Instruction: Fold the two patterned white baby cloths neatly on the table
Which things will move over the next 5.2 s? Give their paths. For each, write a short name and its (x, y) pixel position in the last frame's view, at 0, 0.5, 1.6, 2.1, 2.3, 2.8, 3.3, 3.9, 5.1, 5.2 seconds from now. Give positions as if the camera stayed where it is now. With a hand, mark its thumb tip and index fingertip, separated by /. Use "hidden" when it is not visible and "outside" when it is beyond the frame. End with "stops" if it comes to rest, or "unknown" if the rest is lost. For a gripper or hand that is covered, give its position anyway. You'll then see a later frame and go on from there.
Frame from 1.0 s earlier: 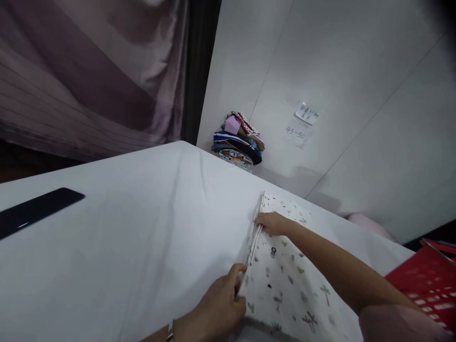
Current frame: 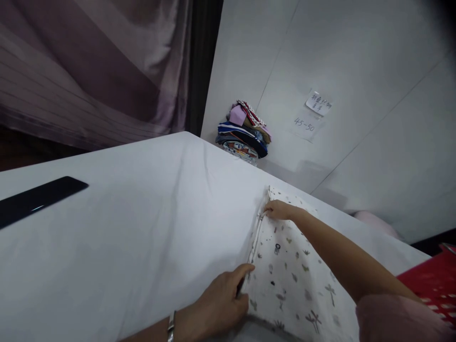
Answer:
patterned white baby cloth: (294, 264) (293, 264) (295, 268) (288, 267) (286, 265) (285, 266) (284, 264) (287, 265) stops
left hand: (241, 299)/(254, 269) (242, 298)/(252, 268) (244, 303)/(255, 263) (260, 257)/(251, 264) (264, 235)/(259, 247) (257, 232)/(257, 239) (263, 229)/(260, 236) (264, 225)/(258, 238) (262, 227)/(259, 232) (261, 227)/(259, 232)
right hand: (269, 215)/(263, 214) (268, 216)/(262, 214) (279, 217)/(271, 215) (277, 220)/(270, 214) (276, 220)/(270, 214) (275, 219)/(267, 213) (274, 219)/(265, 213) (276, 227)/(264, 213) (268, 221)/(263, 224) (268, 221)/(262, 223)

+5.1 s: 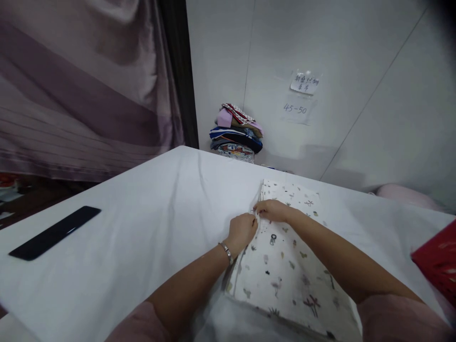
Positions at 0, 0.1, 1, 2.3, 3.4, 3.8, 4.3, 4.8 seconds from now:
left hand: (255, 221)/(255, 226) (254, 220)/(255, 225) (251, 226)/(252, 233) (240, 260)/(242, 264) (234, 272)/(244, 267) (235, 280)/(245, 265) (237, 284)/(246, 276) (240, 285)/(244, 265)
right hand: (262, 214)/(258, 218) (262, 214)/(257, 217) (260, 214)/(255, 215) (258, 225)/(249, 225) (249, 257)/(239, 258) (245, 272)/(240, 279) (243, 269)/(239, 275) (254, 245)/(242, 243)

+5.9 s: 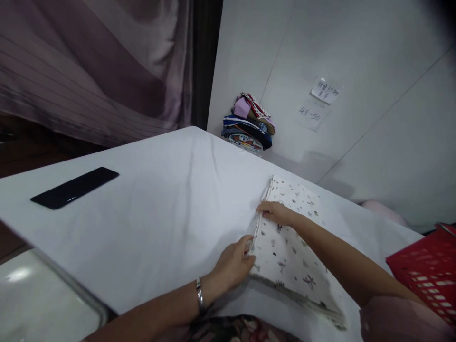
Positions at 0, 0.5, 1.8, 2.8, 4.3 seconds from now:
patterned white baby cloth: (294, 243) (296, 243) (302, 233) (305, 242) (300, 232)
left hand: (251, 257)/(254, 240) (254, 262)/(262, 242) (261, 255)/(261, 233) (271, 231)/(269, 224) (272, 191)/(276, 193)
right hand: (265, 215)/(256, 213) (267, 216)/(260, 220) (269, 252)/(265, 242) (328, 250)/(316, 235) (326, 276)/(323, 254)

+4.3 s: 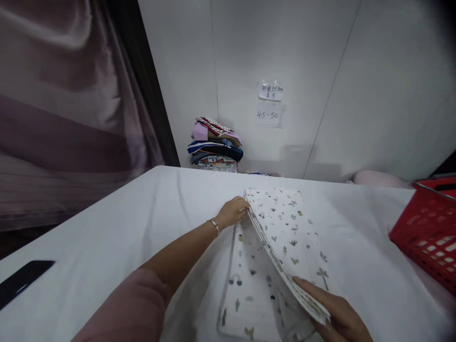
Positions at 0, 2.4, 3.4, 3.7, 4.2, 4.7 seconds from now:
patterned white baby cloth: (279, 255) (325, 291) (285, 288) (275, 285) (267, 284) (275, 283)
left hand: (245, 211)/(249, 210) (274, 220)/(293, 221) (270, 272)/(282, 247) (241, 267)/(245, 253) (228, 270)/(228, 267) (246, 272)/(240, 269)
right hand: (315, 314)/(302, 283) outside (321, 308)/(299, 276) (314, 298)/(298, 276) (314, 321)/(295, 297) outside/(290, 325)

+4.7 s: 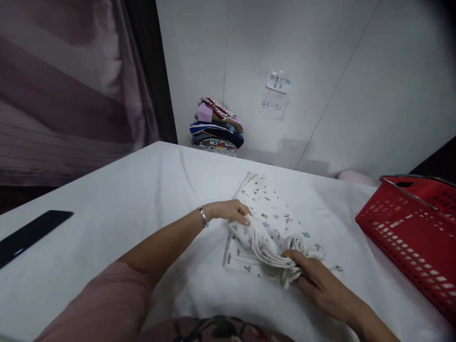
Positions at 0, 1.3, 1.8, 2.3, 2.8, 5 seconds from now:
patterned white baby cloth: (269, 233) (260, 235) (265, 233) (275, 239) (279, 247) (302, 70)
left hand: (248, 226)/(243, 225) (232, 222)/(235, 218) (236, 214)/(237, 211) (232, 221)/(235, 219) (233, 220)/(240, 215) outside
right hand: (296, 275)/(278, 255) (297, 252)/(284, 235) (297, 247)/(285, 236) (316, 244)/(306, 232) (323, 256)/(314, 243) outside

